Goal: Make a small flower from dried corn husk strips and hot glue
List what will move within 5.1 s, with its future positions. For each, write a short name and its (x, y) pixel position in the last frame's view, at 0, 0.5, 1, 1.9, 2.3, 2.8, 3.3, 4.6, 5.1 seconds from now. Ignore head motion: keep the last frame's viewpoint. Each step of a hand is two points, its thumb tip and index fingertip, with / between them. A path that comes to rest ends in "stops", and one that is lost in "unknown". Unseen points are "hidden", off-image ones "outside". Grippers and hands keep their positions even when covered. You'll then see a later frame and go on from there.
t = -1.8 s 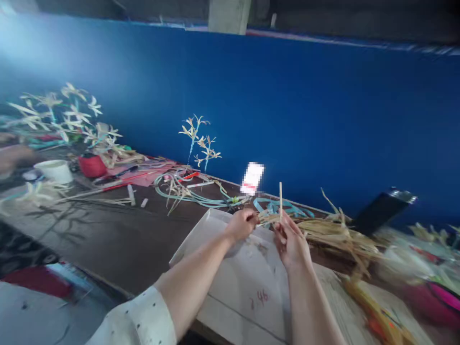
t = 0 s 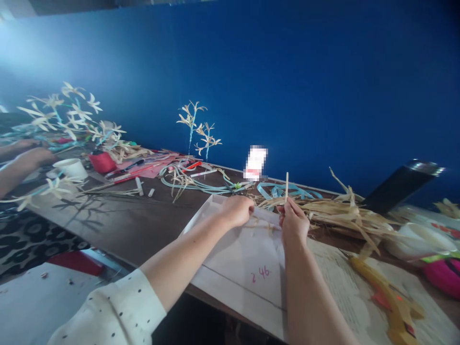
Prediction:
thin pale stick: (287, 190) (284, 189) (282, 188) (282, 189) (281, 189) (274, 185) (262, 195) (250, 192) (266, 189)
left hand: (246, 212)/(252, 214) (251, 224)/(250, 224) (246, 224)/(246, 226) (256, 230)/(252, 226) (252, 222)/(253, 226) (258, 202)/(253, 207) (259, 201)/(258, 208) (253, 200)/(253, 207) (253, 202)/(251, 209)
right hand: (284, 199)/(286, 197) (283, 200)/(281, 198) (282, 200)/(280, 199) (282, 200)/(280, 199) (282, 201)/(279, 200) (275, 202)/(272, 196) (266, 205)/(262, 202) (259, 204)/(256, 201) (270, 200)/(270, 194)

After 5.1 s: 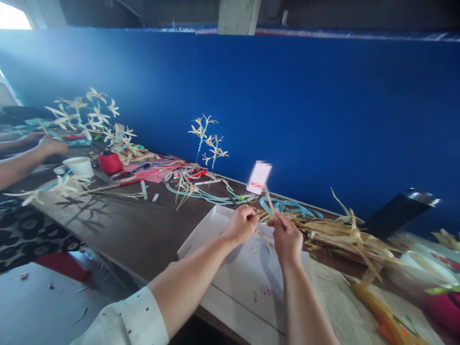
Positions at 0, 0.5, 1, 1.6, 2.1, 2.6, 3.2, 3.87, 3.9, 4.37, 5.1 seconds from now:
thin pale stick: (271, 204) (257, 208) (281, 201) (255, 209) (255, 207) (291, 204) (268, 219) (269, 216) (269, 217) (265, 213) (272, 204)
small corn husk petal: hidden hidden hidden hidden hidden hidden hidden hidden hidden (262, 224) (260, 214)
left hand: (258, 216)/(255, 223) (257, 215)/(257, 220) (256, 215)/(256, 221) (254, 215)/(254, 220) (255, 214)/(252, 220) (254, 221)/(252, 226) (247, 223)/(242, 228) (246, 215)/(246, 218) (247, 214)/(247, 216) (260, 221)/(257, 223) (255, 205)/(255, 209)
right hand: (275, 216)/(274, 210) (263, 219)/(259, 214) (282, 216)/(282, 209) (262, 222)/(258, 215) (262, 219)/(260, 211) (290, 218)/(293, 211) (269, 234)/(270, 231) (270, 235)/(271, 226) (270, 233)/(271, 224) (264, 228)/(267, 218) (266, 221)/(268, 214)

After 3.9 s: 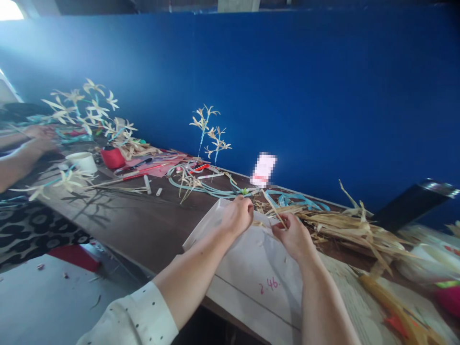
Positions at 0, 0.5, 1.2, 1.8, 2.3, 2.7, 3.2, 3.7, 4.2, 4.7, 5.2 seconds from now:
thin pale stick: (275, 210) (270, 207) (278, 197) (289, 194) (287, 193) (291, 194) (263, 200) (264, 201) (257, 197) (278, 194) (263, 198)
small corn husk petal: hidden (267, 217) (266, 207) (272, 212) (272, 213) (273, 213) (264, 213) (267, 216) (262, 214) (268, 210) (264, 213)
left hand: (251, 207)/(252, 210) (265, 214)/(263, 216) (261, 198)/(259, 202) (267, 210)/(266, 212) (269, 216)/(267, 216) (272, 216)/(268, 217) (265, 205)/(264, 208) (269, 208)/(267, 212) (264, 208)/(261, 213) (266, 208)/(261, 215) (264, 207)/(266, 212)
right hand: (275, 227)/(276, 217) (270, 221)/(273, 211) (272, 214)/(274, 208) (279, 211)/(281, 205) (279, 211)/(280, 205) (283, 208)/(283, 206) (271, 213)/(268, 205) (271, 214)/(269, 208) (269, 212)/(265, 205) (283, 210)/(282, 204) (271, 213)/(267, 206)

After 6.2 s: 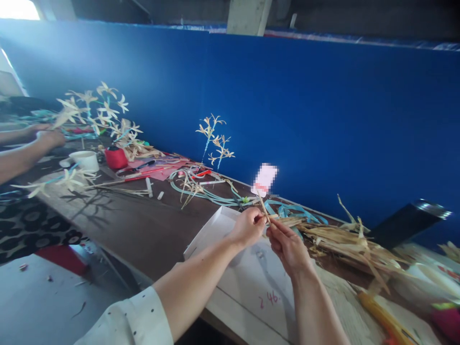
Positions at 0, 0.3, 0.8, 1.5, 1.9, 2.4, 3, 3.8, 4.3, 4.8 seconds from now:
thin pale stick: (264, 209) (270, 209) (264, 209) (283, 215) (272, 230) (272, 228) (273, 220) (272, 225) (286, 214) (284, 210)
small corn husk petal: (266, 224) (269, 222) (266, 224) (261, 229) (259, 235) hidden hidden hidden hidden hidden
small corn husk petal: hidden hidden hidden hidden hidden hidden hidden (267, 238) (275, 233) (275, 228)
left hand: (265, 219)/(264, 225) (264, 219)/(261, 226) (264, 219)/(262, 226) (257, 229)/(255, 233) (252, 230)/(249, 233) (254, 229)/(249, 231) (257, 221)/(257, 223) (259, 225)/(259, 227) (275, 236)/(273, 239) (275, 233)/(271, 231)
right hand: (272, 225)/(268, 218) (276, 221)/(275, 216) (272, 225)/(268, 218) (283, 229)/(283, 227) (277, 251)/(278, 245) (277, 250)/(277, 243) (277, 241)/(276, 234) (278, 247)/(279, 240) (281, 232)/(283, 227) (278, 227)/(281, 225)

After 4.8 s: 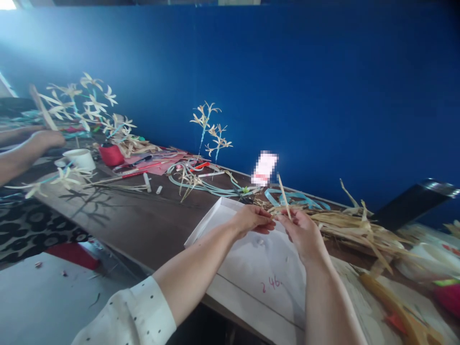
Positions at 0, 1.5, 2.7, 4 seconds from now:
thin pale stick: (285, 197) (291, 193) (263, 200) (262, 200)
left hand: (276, 220)/(271, 218) (275, 212)/(274, 217) (270, 211)/(271, 212) (268, 211)/(267, 216)
right hand: (279, 215)/(282, 212) (282, 214)/(284, 205) (272, 213)/(268, 206) (273, 212)/(269, 209)

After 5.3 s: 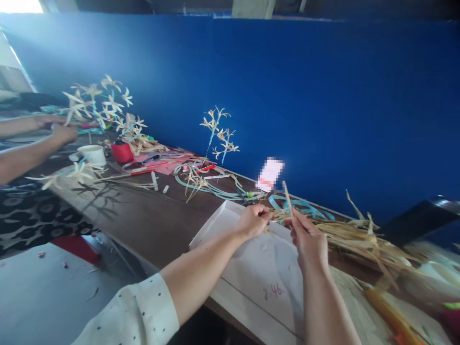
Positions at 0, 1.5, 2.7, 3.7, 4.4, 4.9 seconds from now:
thin pale stick: (288, 201) (294, 202) (266, 208) (285, 207) (293, 215) hidden
small corn husk petal: (276, 218) (274, 217) (269, 223) (269, 216) (262, 229) (262, 229)
left hand: (273, 214)/(273, 220) (270, 214)/(269, 220) (270, 216)/(271, 221) (266, 213)/(266, 218) (246, 203)/(247, 206) (241, 206)/(242, 210)
right hand: (292, 216)/(293, 209) (292, 218)/(292, 210) (274, 221)/(269, 214) (290, 219)/(289, 217) (305, 232)/(300, 222) (294, 212)/(291, 203)

